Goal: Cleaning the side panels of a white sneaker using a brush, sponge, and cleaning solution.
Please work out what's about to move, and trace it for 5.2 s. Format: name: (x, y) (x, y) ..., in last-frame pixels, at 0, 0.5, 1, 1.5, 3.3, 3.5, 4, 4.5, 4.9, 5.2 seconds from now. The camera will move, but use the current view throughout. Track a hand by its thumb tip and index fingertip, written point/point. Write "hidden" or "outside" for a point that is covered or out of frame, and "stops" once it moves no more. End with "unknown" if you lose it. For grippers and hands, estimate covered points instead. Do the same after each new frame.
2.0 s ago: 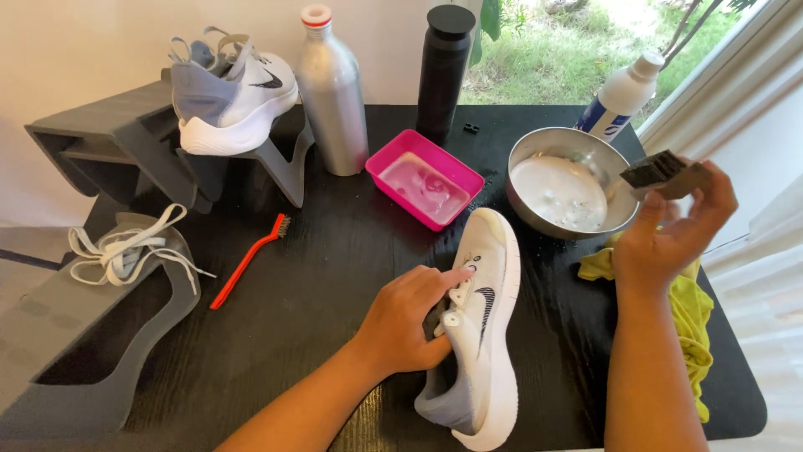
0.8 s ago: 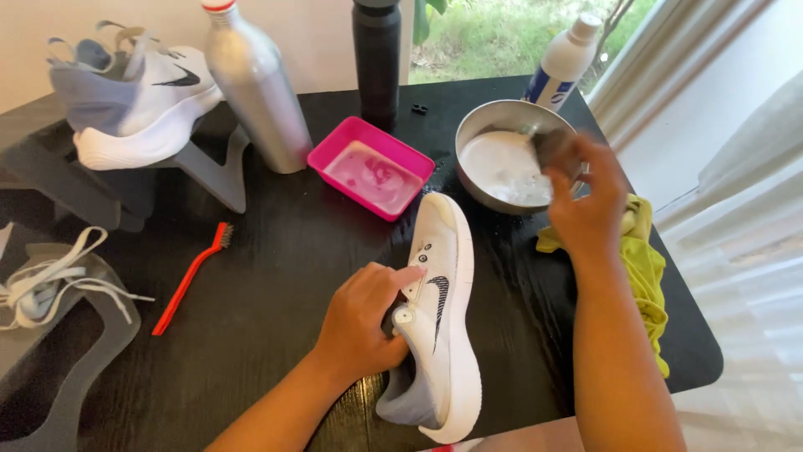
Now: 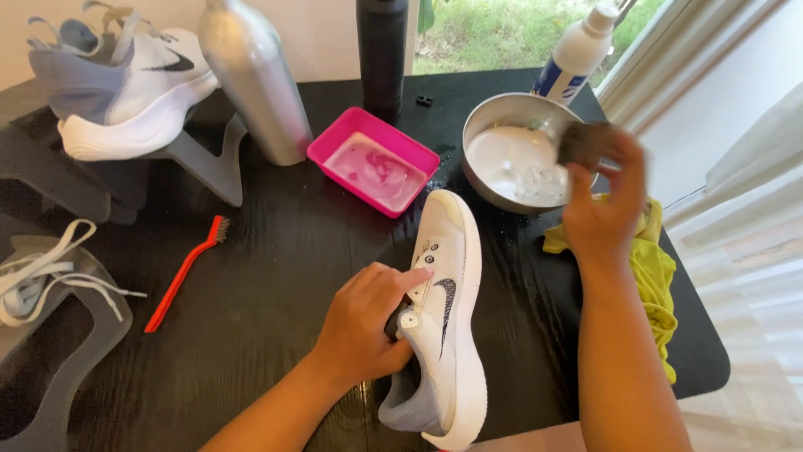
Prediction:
white sneaker with black swoosh: (443, 319) (444, 322) (445, 319) (443, 319) (408, 354) (408, 354) (402, 333) (426, 338) (440, 337) (437, 333)
wooden block brush with dark bristles: (586, 144) (602, 147) (568, 147) (554, 160) (601, 157) (553, 163) (586, 159) (576, 157) (634, 161) (617, 162)
left hand: (411, 323)/(427, 277) (410, 322)/(428, 277) (410, 321)/(428, 276) (410, 319)/(427, 278) outside (390, 436)/(410, 447) (361, 348)/(403, 277) (385, 377)/(425, 307) (410, 349)/(444, 313) (407, 337)/(444, 312)
right hand: (579, 167)/(610, 138) (583, 166)/(615, 142) (570, 170)/(591, 142) (561, 175)/(586, 148) (582, 173)/(643, 150) (571, 174)/(608, 141) (571, 176)/(605, 145) (570, 177)/(606, 148) (612, 183)/(668, 162) (601, 182)/(643, 160)

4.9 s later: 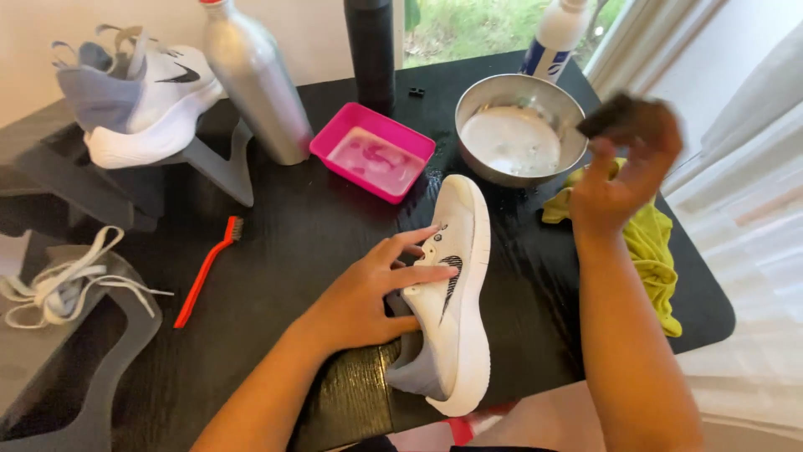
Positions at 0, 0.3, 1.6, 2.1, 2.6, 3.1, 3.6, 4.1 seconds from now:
white sneaker with black swoosh: (449, 295) (447, 293) (408, 297) (408, 297) (408, 296) (391, 294) (378, 277) (386, 252)
wooden block brush with dark bristles: (619, 119) (601, 121) (429, 375) (477, 311) (477, 333) (431, 337) (427, 259) (441, 253)
left hand: (423, 315)/(452, 275) (419, 304)/(452, 275) (406, 277)/(405, 293) (405, 274)/(402, 289) (412, 276)/(402, 286) (406, 273)/(387, 285) (388, 249)/(371, 268) (391, 234)/(378, 244)
right hand: (600, 142)/(650, 116) (589, 142)/(625, 115) (426, 411)/(418, 380) (447, 330)/(448, 315) (448, 362)/(443, 341) (423, 369)/(414, 336) (414, 299)/(406, 261) (423, 304)/(412, 257)

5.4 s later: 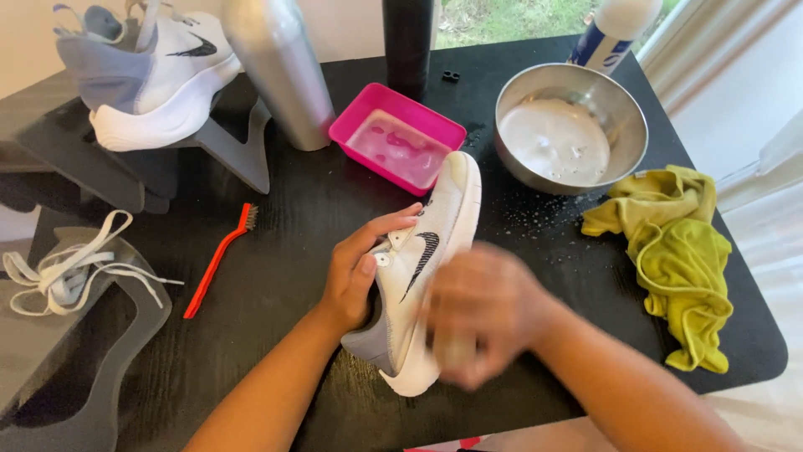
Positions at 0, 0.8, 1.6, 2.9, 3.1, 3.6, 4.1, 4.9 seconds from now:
wooden block brush with dark bristles: (454, 328) (452, 308) (466, 274) (437, 361) (473, 268) (445, 343) (457, 309) (470, 272)
left hand: (370, 256)/(412, 223) (369, 266)/(411, 227) (379, 259)/(409, 229) (375, 250)/(404, 239) (374, 249)/(404, 239) (376, 250)/(406, 241) (380, 250)/(410, 243) (383, 250)/(416, 245)
right hand: (449, 346)/(430, 322) (431, 335)/(424, 298) (442, 309)/(437, 267) (433, 390)/(413, 346) (447, 306)/(443, 261) (444, 377)/(418, 331) (438, 332)/(425, 299) (446, 304)/(446, 275)

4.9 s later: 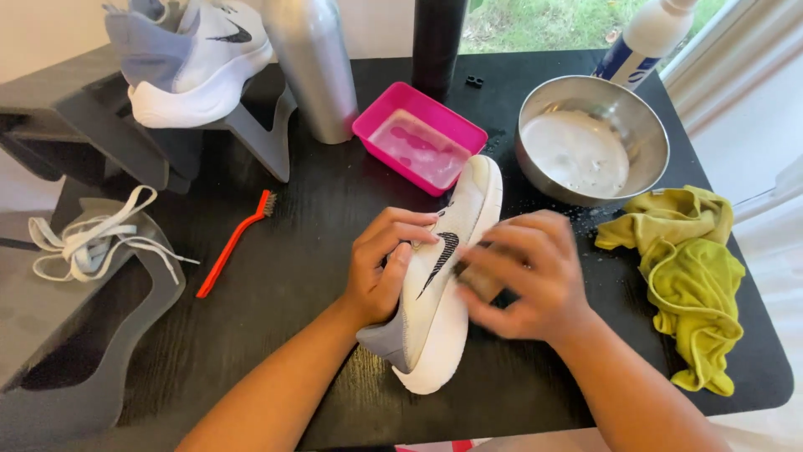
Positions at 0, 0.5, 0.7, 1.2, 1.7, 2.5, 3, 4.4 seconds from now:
wooden block brush with dark bristles: (487, 274) (475, 353) (483, 295) (484, 339) (469, 338) (490, 265) (508, 295) (494, 280)
right hand: (461, 303)/(462, 275) (456, 386)/(441, 334) (458, 330)/(456, 290) (463, 377)/(446, 321) (456, 351)/(452, 335) (464, 289)/(469, 274) (469, 335)/(470, 297) (470, 306)/(472, 269)

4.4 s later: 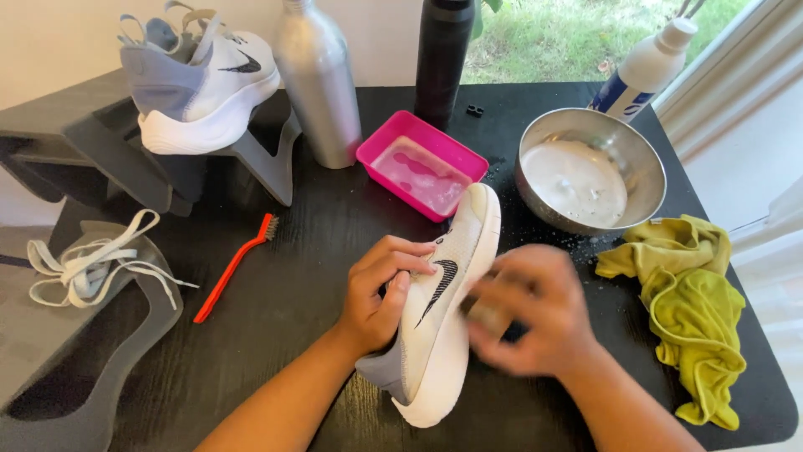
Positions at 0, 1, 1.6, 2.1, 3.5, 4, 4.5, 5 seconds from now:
wooden block brush with dark bristles: (496, 308) (471, 368) (519, 308) (472, 361) (497, 340) (465, 383) (499, 300) (490, 368)
right hand: (472, 334)/(473, 296) (452, 408)/(455, 361) (487, 345)/(488, 302) (459, 398)/(456, 353) (471, 377)/(466, 334) (455, 413)/(446, 370) (474, 326)/(475, 301) (467, 401)/(463, 347)

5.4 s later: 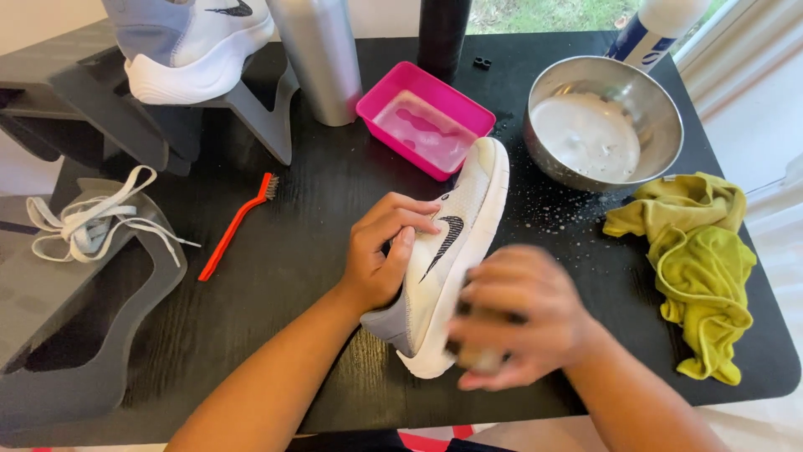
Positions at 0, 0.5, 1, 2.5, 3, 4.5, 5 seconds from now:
wooden block brush with dark bristles: (479, 329) (488, 291) (513, 269) (510, 254) (481, 335) (509, 285) (465, 338)
left hand: (408, 227)/(435, 233) (407, 227)/(432, 224) (408, 227)/(432, 224) (418, 235)/(437, 234) (423, 243)/(444, 243) (409, 244)/(434, 252) (405, 243)/(433, 251)
right hand: (460, 365)/(451, 317) (464, 320)/(461, 279) (483, 320)/(479, 270) (478, 304)/(487, 251) (466, 368)/(460, 318) (482, 347)/(474, 325) (451, 352)/(442, 333)

